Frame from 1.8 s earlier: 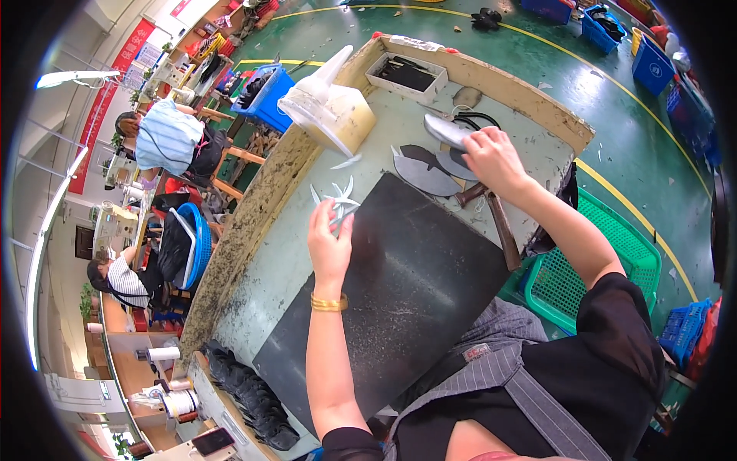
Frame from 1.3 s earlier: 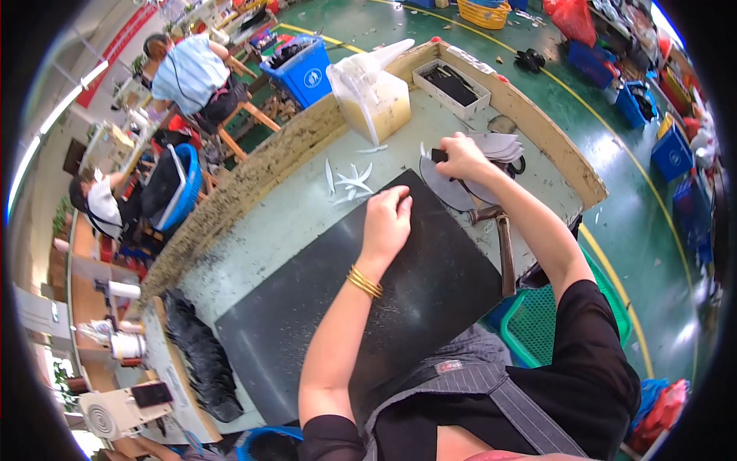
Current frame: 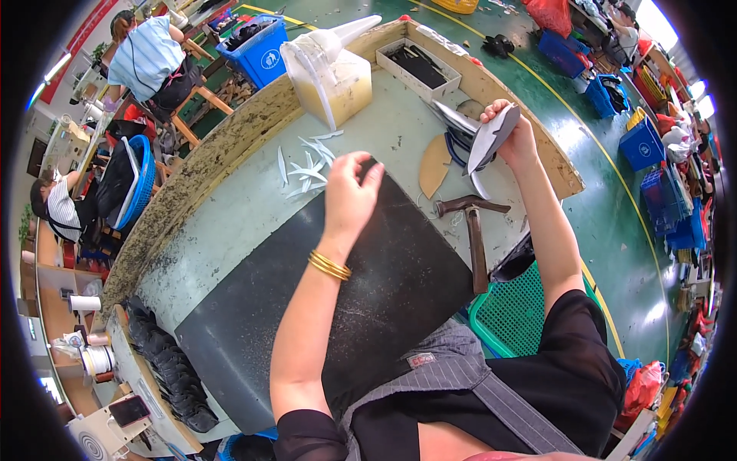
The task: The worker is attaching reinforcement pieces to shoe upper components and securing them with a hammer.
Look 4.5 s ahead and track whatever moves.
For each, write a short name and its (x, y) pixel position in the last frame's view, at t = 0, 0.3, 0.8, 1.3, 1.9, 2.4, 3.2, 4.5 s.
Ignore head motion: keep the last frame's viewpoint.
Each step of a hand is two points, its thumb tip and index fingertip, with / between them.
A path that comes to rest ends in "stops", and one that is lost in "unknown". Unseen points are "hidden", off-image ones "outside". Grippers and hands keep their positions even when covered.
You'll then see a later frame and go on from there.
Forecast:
hammer: (474, 228) (474, 228) (483, 220) (370, 292) hidden hidden (359, 305) (359, 305)
stack of black shoe uppers: (168, 364) (168, 364) (168, 364) (168, 364) (177, 366) (175, 372) (199, 332) (199, 332)
grey curved reinforcement pieces: (492, 137) (479, 151) stops
left hand: (377, 167)/(363, 158) (416, 227)/(406, 210) (354, 353)/(340, 337) (207, 419)/(211, 421) (202, 423)/(203, 424) (194, 420)/(190, 423) (255, 400)/(241, 395) (316, 386)/(314, 379)
right hand: (502, 111)/(496, 110) (516, 136)/(514, 125) (485, 233)/(487, 233) (404, 287)/(399, 270) (136, 303)/(152, 293) (166, 353)/(153, 331) (233, 334)/(218, 325) (315, 181)/(307, 168)

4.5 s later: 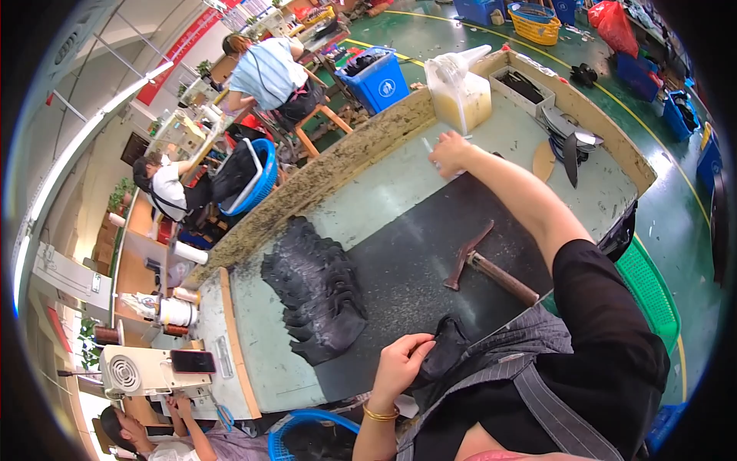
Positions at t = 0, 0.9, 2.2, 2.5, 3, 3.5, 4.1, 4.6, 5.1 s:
hammer: (484, 265) (484, 265) (490, 282) (488, 273) (472, 294) (472, 301) (475, 276) (471, 286) (462, 289)
black shoe upper piece: (442, 348) (448, 337) (462, 314) (463, 314) (459, 322) (457, 325) (461, 302) (457, 309) (455, 315)
pile of pale blue strips: (440, 159) (458, 153) stops
left hand: (428, 346)/(427, 339) (435, 336)/(429, 330) (452, 306)/(451, 298) (451, 309)/(451, 303) (448, 312)/(445, 309) (442, 320)/(441, 315) (441, 302)/(437, 295) (433, 312)/(434, 303) (430, 323)/(432, 311)
right hand: (444, 177)/(437, 167) (463, 127)/(470, 123) (488, 294)/(485, 284) (479, 288)/(469, 274) (484, 294)/(483, 281) (483, 303)/(480, 290) (481, 285)/(460, 275) (476, 294)/(458, 284) (465, 299)/(458, 280)

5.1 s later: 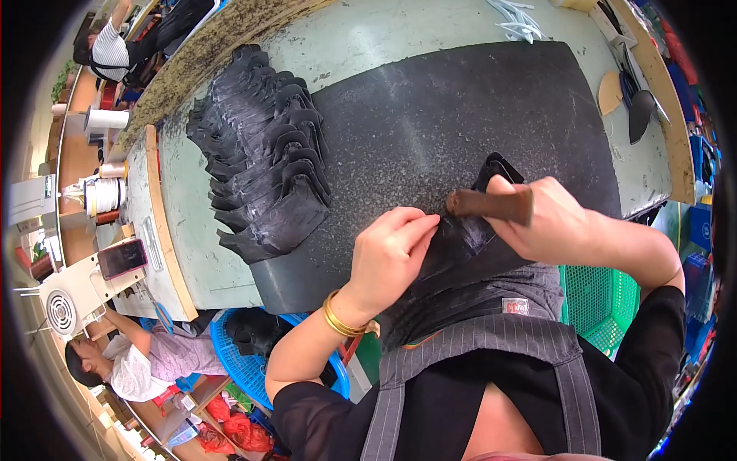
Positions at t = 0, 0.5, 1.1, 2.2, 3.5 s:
hammer: (489, 205) (475, 224) (456, 225) (443, 253) (426, 237)
black shoe upper piece: (466, 235) (457, 249) (441, 255) (425, 263) (422, 251)
left hand: (426, 235)/(435, 219) (418, 251)/(422, 234) (403, 261)/(404, 251) (379, 274)/(377, 264) (422, 294)/(404, 278)
right hand: (491, 221)/(487, 190) (486, 236)/(487, 214) (471, 241)/(472, 222) (445, 270)/(401, 251) (433, 254)/(388, 241)

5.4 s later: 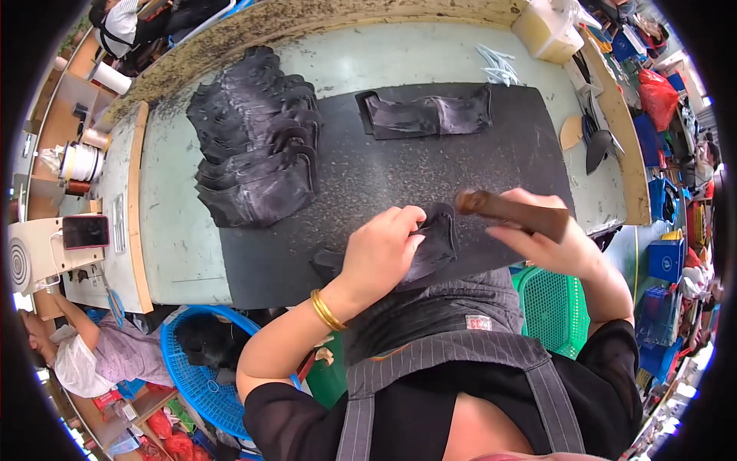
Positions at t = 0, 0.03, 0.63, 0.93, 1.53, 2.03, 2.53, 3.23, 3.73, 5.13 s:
hammer: (512, 213) (506, 216) (475, 240) (472, 236) (457, 240) (480, 218) (466, 229) (468, 199) (440, 244) (419, 246)
black shoe upper piece: (417, 251) (423, 253) (430, 262) (423, 261) (417, 266) (439, 236) (432, 245) (426, 244) (418, 261) (393, 265)
left hand: (420, 239)/(420, 220) (420, 240)/(422, 221) (416, 251)/(423, 240) (413, 251)/(416, 237) (407, 252)/(404, 246) (420, 222)/(419, 212) (404, 235)/(411, 223) (391, 251)/(399, 238) (380, 260)/(384, 242) (343, 278)/(356, 260)
right hand: (492, 225)/(477, 194) (489, 235)/(471, 205) (476, 250)/(451, 225) (473, 249)/(447, 227) (465, 256)/(452, 233) (473, 225)/(449, 201) (471, 237)/(431, 204) (449, 227)/(453, 207) (449, 251)/(434, 228) (401, 272)/(372, 251)

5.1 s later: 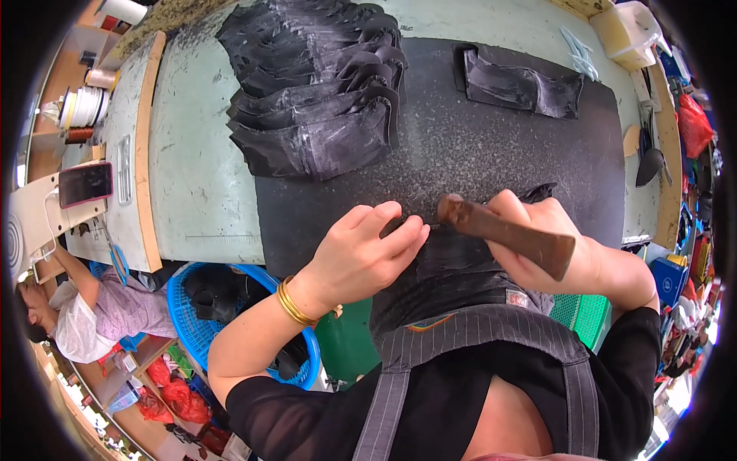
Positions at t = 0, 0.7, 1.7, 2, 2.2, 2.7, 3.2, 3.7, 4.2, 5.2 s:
hammer: (504, 232) (490, 226) (451, 230) (616, 163) (654, 163) (347, 85) (363, 71) (571, 185) (579, 222) (555, 231)
black shoe upper piece: (466, 245) (457, 244) (491, 212) (505, 205) (552, 95) (532, 97) stops
black shoe upper piece: (313, 145) (313, 145) (313, 145) (313, 145) (313, 145) (314, 143) (319, 279) (504, 246) (504, 234) (498, 245)
left hand: (402, 250)/(420, 232) (407, 246)/(405, 230) (451, 272)/(434, 254) (489, 232)/(509, 187) (538, 138)/(548, 82) (333, 143)/(330, 123) (287, 284)/(274, 265) (504, 234)/(508, 218) (494, 218)/(502, 198) (486, 231)/(484, 228)
right hand: (478, 257)/(452, 229) (468, 247)/(470, 237) (458, 248)/(448, 222) (591, 172)/(588, 155) (632, 163)/(635, 160) (360, 110)/(347, 84) (352, 104)/(348, 81) (532, 221)/(542, 197) (559, 238)/(556, 217) (541, 242)/(536, 217)

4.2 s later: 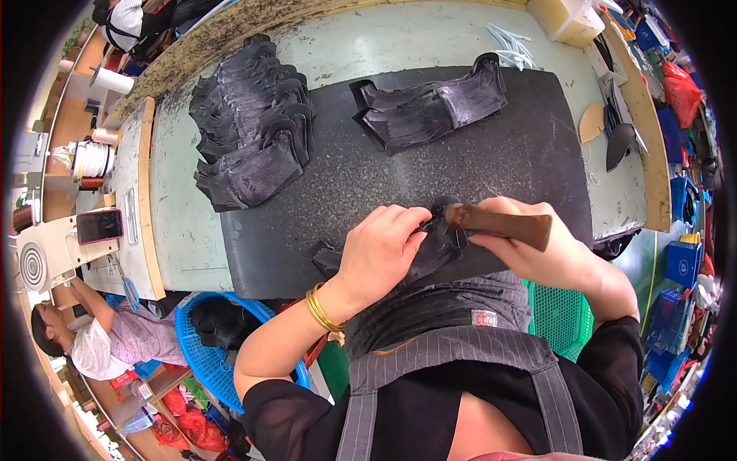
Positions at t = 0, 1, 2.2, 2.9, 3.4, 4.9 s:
hammer: (497, 224) (473, 238) (462, 208) (450, 225) (435, 238) (420, 242)
black shoe upper piece: (426, 248) (419, 259) (428, 235) (423, 244) (419, 253) (386, 259)
left hand: (419, 234)/(423, 214) (411, 247)/(406, 244) (403, 226)/(409, 216) (390, 237)/(398, 225) (385, 250)/(388, 235) (346, 266)/(350, 250)
right hand: (477, 245)/(466, 223) (460, 251)/(448, 227) (465, 218)/(437, 193) (443, 237)/(414, 218) (446, 242)/(414, 220) (406, 260)/(366, 241)

